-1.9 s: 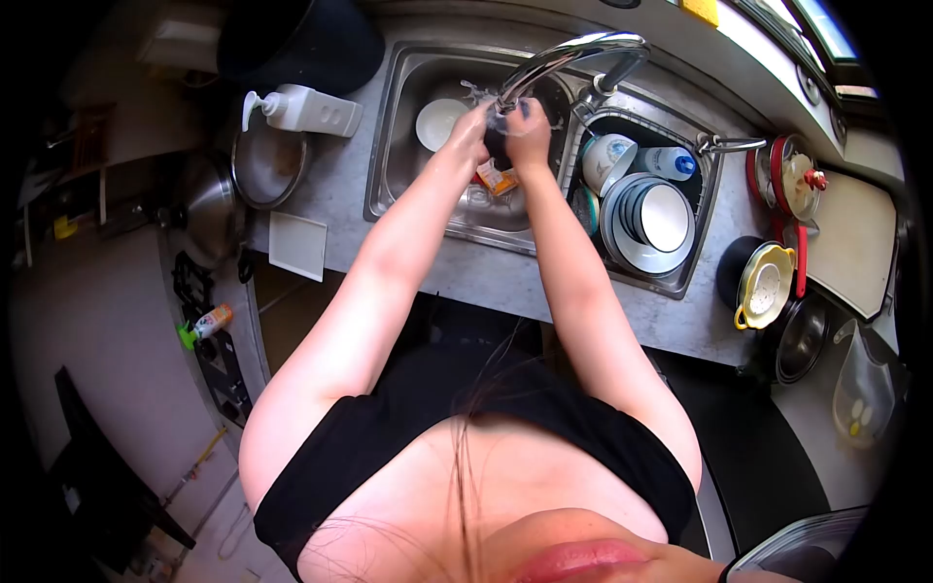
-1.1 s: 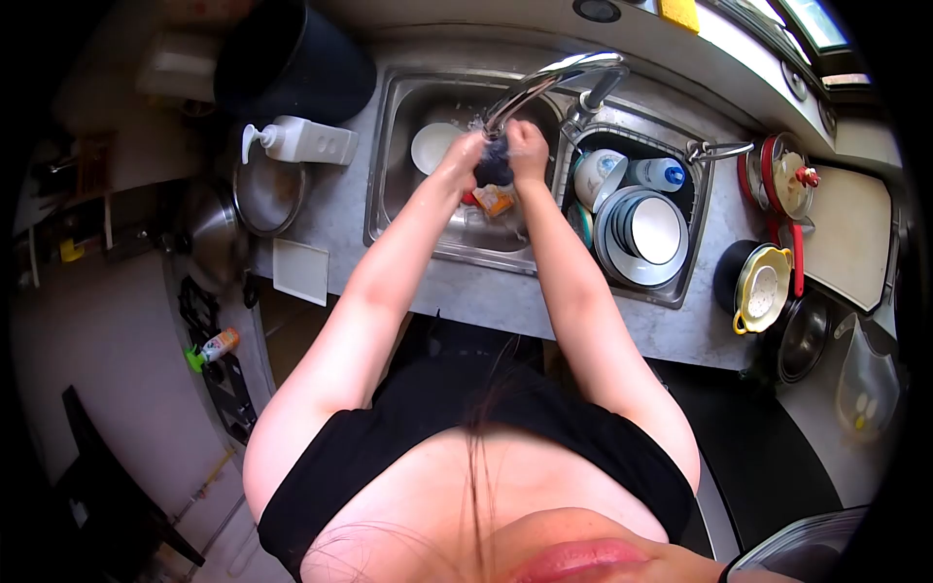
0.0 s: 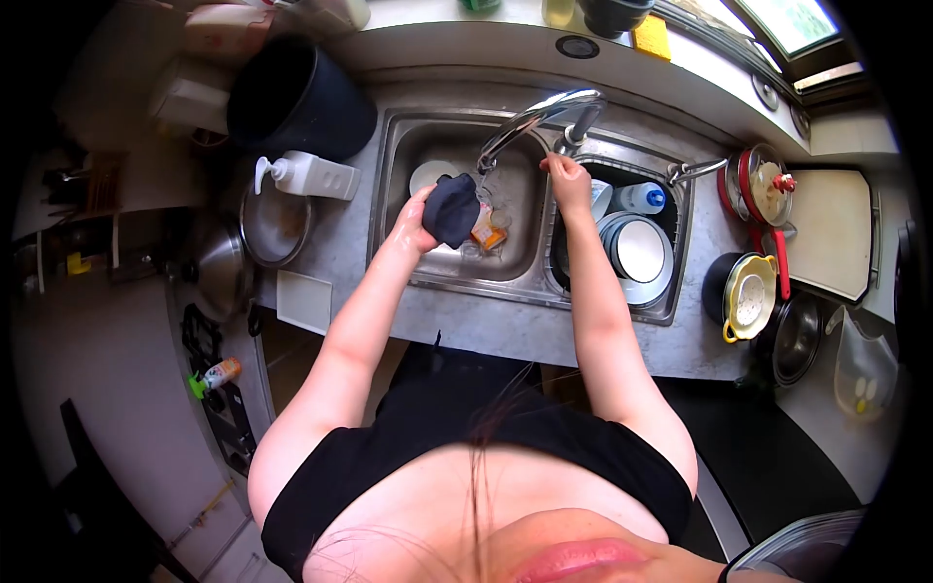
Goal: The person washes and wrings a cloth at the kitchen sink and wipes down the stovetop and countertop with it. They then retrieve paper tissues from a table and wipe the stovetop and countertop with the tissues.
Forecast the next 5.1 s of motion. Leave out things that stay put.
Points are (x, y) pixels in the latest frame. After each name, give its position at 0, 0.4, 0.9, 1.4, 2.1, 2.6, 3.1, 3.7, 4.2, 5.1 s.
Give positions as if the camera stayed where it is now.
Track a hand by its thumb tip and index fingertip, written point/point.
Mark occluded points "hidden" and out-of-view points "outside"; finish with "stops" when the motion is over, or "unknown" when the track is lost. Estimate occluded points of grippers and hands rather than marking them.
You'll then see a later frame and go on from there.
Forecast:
purple and dark gray cloth: (452, 208) (449, 211) (441, 228) (422, 214) (437, 226) (445, 281) (402, 212) (387, 206) (424, 214) (439, 234)
left hand: (443, 185)/(462, 185) (436, 183)/(441, 179) (380, 197)/(384, 161) (373, 199)/(371, 172) (422, 188)/(414, 173) (426, 317)/(434, 303) (353, 201)/(371, 189) (444, 159)/(442, 178) (452, 224)/(450, 209) (441, 240)/(446, 217)
right hand: (549, 155)/(546, 161) (473, 227)/(472, 185) (478, 234)/(499, 197) (478, 234)/(499, 213) (466, 262)/(487, 243) (470, 200)/(428, 201) (432, 192)/(441, 176) (386, 227)/(374, 231) (396, 259)/(401, 251) (482, 222)/(454, 209)

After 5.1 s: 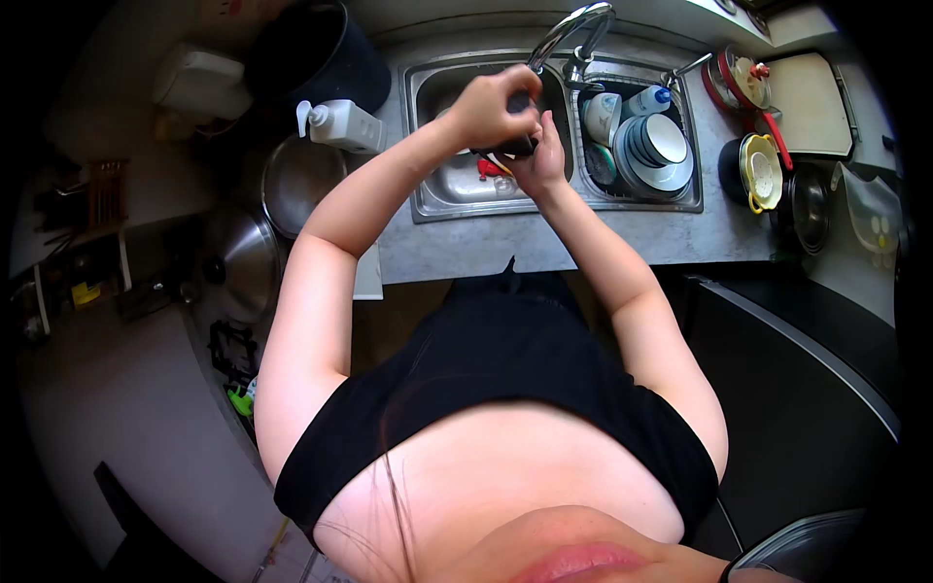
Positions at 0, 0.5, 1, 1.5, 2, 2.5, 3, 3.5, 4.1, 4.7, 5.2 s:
purple and dark gray cloth: (516, 124) (551, 135) (518, 75) (531, 108) (518, 124) (509, 135) (502, 144) (439, 122) (333, 409) (388, 527) (337, 530)
left hand: (533, 113)/(534, 94) (532, 194)/(552, 177) (483, 39)/(494, 38) (561, 98)/(553, 104) (552, 134)/(557, 122) (539, 142)/(536, 131) (513, 121)/(511, 129) (364, 137)/(392, 115) (358, 404)/(330, 401) (395, 546)/(390, 545) (337, 556)/(333, 552)
right hand: (546, 114)/(514, 112) (634, 121)/(531, 69) (533, 57)/(533, 54) (500, 180)/(501, 178) (486, 165)/(490, 162) (480, 184)/(478, 183) (506, 193)/(495, 191) (476, 77)/(468, 86) (312, 419)/(310, 419) (353, 509)/(349, 507) (294, 518)/(295, 513)

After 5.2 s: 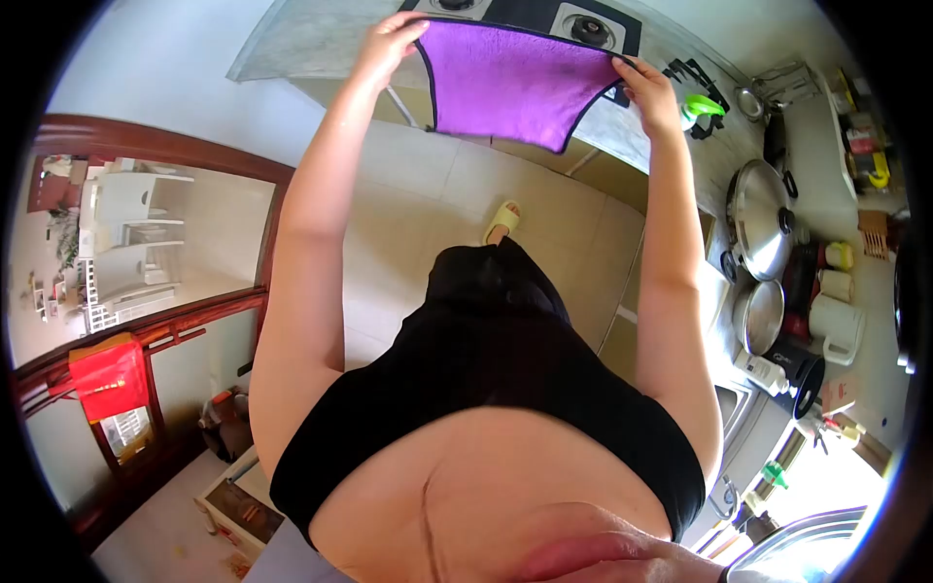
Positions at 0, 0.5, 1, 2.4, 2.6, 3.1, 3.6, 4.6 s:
purple and dark gray cloth: (510, 85) (496, 71) (495, 77) (474, 63) (461, 36) outside outside (458, 2)
left hand: (426, 23)/(430, 18) (439, 83)/(441, 84) (447, 75)/(419, 79) (464, 72)/(466, 51) (454, 35)/(465, 35) (341, 75)/(343, 83) (342, 72)/(343, 79) (337, 55)/(341, 71)
right hand: (615, 60)/(608, 61) (554, 88)/(552, 94) (539, 84)/(565, 82) (497, 72)/(498, 64) (450, 49)/(469, 32) outside (471, 7)/outside (444, 13)/(449, 3)

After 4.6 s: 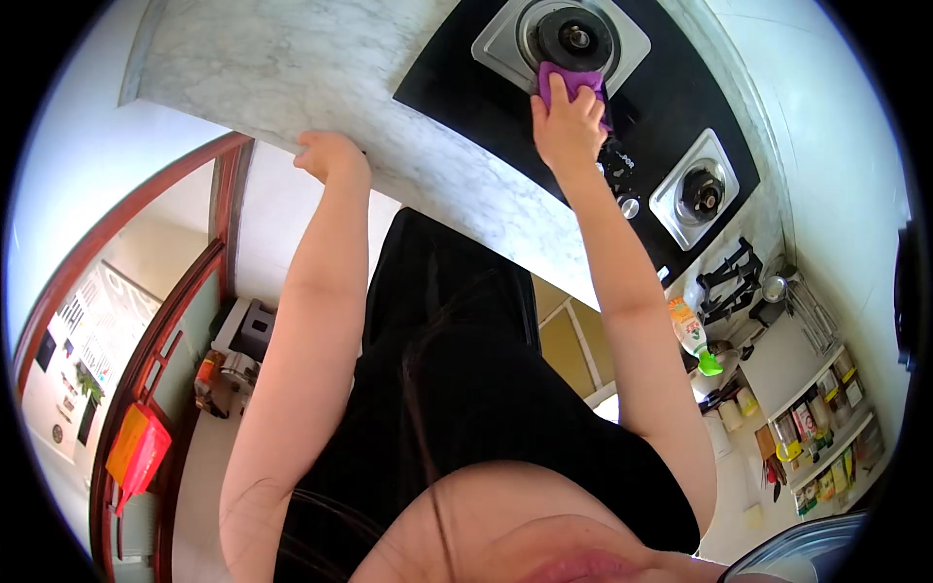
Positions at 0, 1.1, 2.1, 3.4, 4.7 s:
purple and dark gray cloth: (571, 90) hidden (643, 3) outside (613, 271)

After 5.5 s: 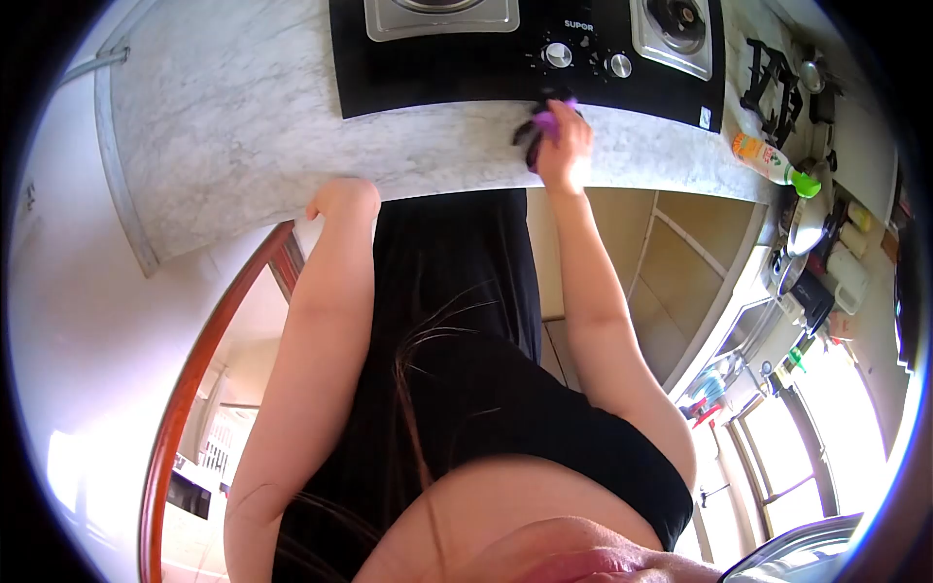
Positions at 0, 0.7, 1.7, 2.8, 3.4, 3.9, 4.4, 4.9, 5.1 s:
purple and dark gray cloth: (550, 128) (538, 44) (387, 51) (561, 103) (575, 56) outside outside outside outside
left hand: (358, 213)/(356, 206) (361, 201)/(348, 205) (361, 204)/(350, 204) (361, 208)/(353, 202) (361, 199)/(346, 202) (358, 192)/(343, 201) (345, 188)/(331, 198) (309, 199)/(324, 193) (307, 205)/(324, 194)
right hand: (552, 124)/(555, 99) (515, 32)/(541, 27) (364, 64)/(361, 31) (555, 111)/(568, 83) (559, 45)/(587, 24) outside (596, 7)/outside outside outside

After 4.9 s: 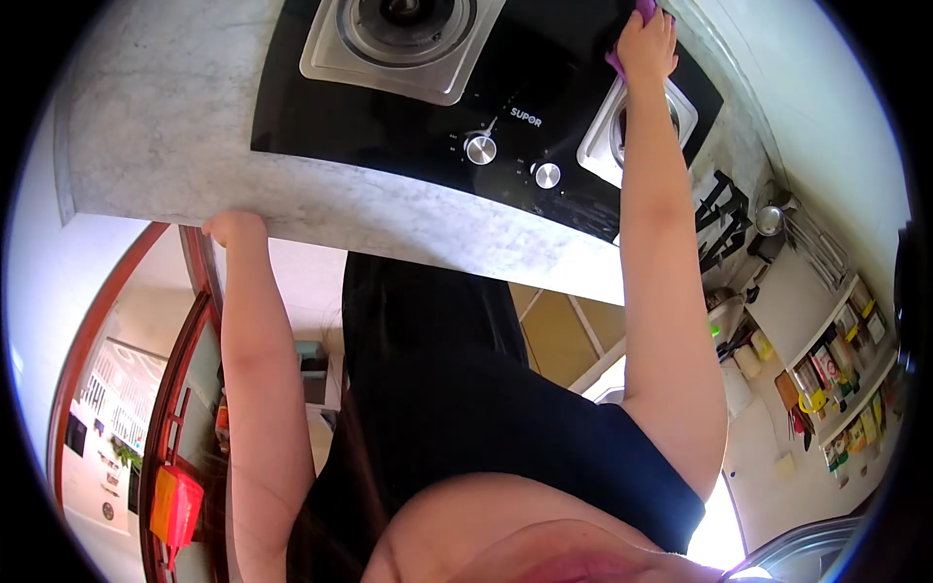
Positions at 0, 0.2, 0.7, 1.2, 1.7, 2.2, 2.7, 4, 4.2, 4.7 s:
purple and dark gray cloth: (637, 32) (561, 63) (568, 28) (653, 48) (608, 28) (682, 56) (659, 191) (595, 127) (601, 94) (640, 65)
left hand: (210, 214)/(227, 205) (208, 216)/(228, 204) (207, 214)/(223, 207) (213, 210)/(221, 202) (215, 211)/(220, 200) (219, 207)/(224, 193) (253, 224)/(241, 221) (246, 233)/(242, 225) (244, 230)/(240, 223) (249, 224)/(242, 220)
right hand: (625, 17)/(648, 8) (550, 69)/(551, 38) (551, 29)/(547, 1) (638, 21)/(651, 3) outside (676, 59)/(690, 38) (654, 187)/(673, 173) (586, 121)/(620, 114) (612, 81)/(642, 86) (672, 66)/(670, 67)

